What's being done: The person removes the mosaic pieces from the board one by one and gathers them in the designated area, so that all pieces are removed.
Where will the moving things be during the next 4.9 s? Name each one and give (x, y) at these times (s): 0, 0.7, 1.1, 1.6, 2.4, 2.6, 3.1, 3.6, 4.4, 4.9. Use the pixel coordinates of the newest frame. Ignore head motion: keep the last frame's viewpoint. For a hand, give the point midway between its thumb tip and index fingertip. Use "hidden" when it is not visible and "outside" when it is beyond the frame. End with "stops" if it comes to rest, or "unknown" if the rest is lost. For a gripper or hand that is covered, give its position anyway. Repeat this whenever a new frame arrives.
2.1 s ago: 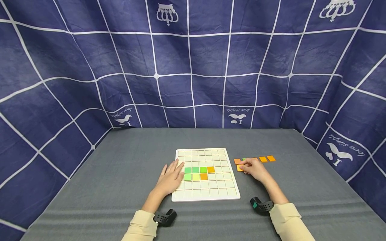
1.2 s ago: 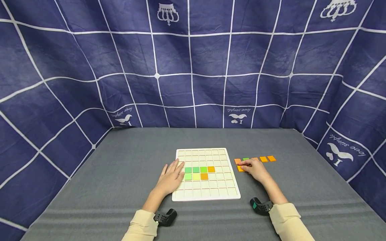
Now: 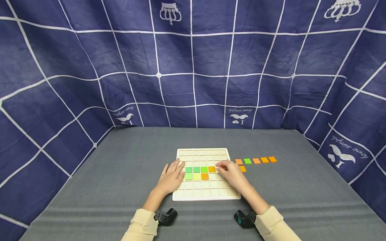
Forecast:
orange square tile: (212, 169) (212, 169) (212, 168) (212, 170) (238, 162) (247, 163) (250, 168) (251, 169) hidden hidden
right hand: (215, 170) (209, 172) (209, 171) (210, 170) (236, 161) (246, 163) (249, 168) (249, 169) (238, 158) (226, 161)

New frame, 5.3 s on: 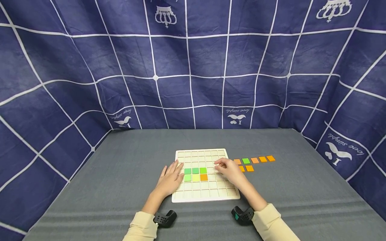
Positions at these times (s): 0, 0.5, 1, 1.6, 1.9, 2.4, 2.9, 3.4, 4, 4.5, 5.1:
lime green square tile: (203, 171) (203, 171) (203, 171) (203, 170) (205, 167) (231, 162) (257, 166) stops
right hand: (213, 167) (202, 170) (201, 171) (201, 172) (205, 167) (231, 160) (257, 163) (258, 165) (259, 166) (260, 165) (245, 162)

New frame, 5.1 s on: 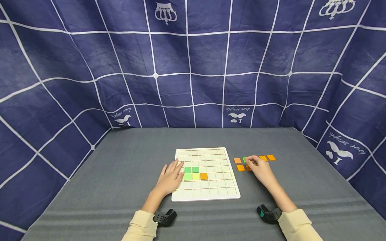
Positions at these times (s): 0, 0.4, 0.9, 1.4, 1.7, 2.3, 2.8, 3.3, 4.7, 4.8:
mint green square tile: (195, 169) (195, 169) (195, 169) (195, 169) (196, 170) (195, 170) (196, 169) (196, 168) (214, 158) (218, 157)
right hand: (245, 162) (225, 170) (200, 173) (194, 168) (194, 169) (194, 170) (194, 170) (194, 170) (214, 155) (217, 154)

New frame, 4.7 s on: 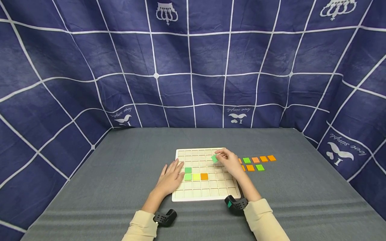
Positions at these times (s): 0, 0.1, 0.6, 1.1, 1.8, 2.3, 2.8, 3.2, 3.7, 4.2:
mint green square tile: (215, 159) (218, 157) (232, 155) (254, 156) (268, 165) stops
right hand: (214, 156) (218, 154) (233, 152) (257, 153) (271, 165) (265, 153) (216, 154) (190, 168) (185, 172) (188, 170)

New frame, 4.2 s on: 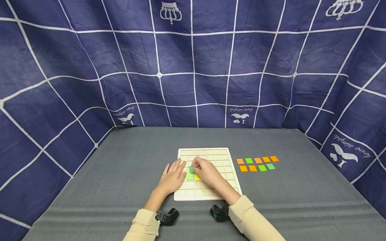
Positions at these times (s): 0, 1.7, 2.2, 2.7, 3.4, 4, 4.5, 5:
mint green square tile: (192, 169) (272, 162) (280, 164) stops
right hand: (190, 169) (272, 160) (283, 163) (281, 164) (279, 165) (275, 161) (244, 163) (219, 176)

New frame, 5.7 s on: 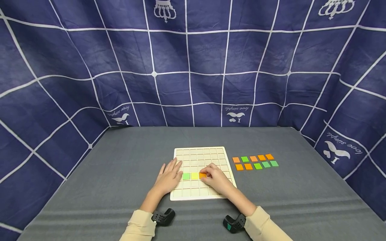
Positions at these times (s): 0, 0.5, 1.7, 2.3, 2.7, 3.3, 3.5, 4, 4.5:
orange square tile: (203, 175) (203, 175) (212, 164) (242, 172) (242, 175) stops
right hand: (198, 178) (198, 178) (209, 165) (240, 171) (241, 174) (241, 175) (241, 175) (242, 175) (242, 171)

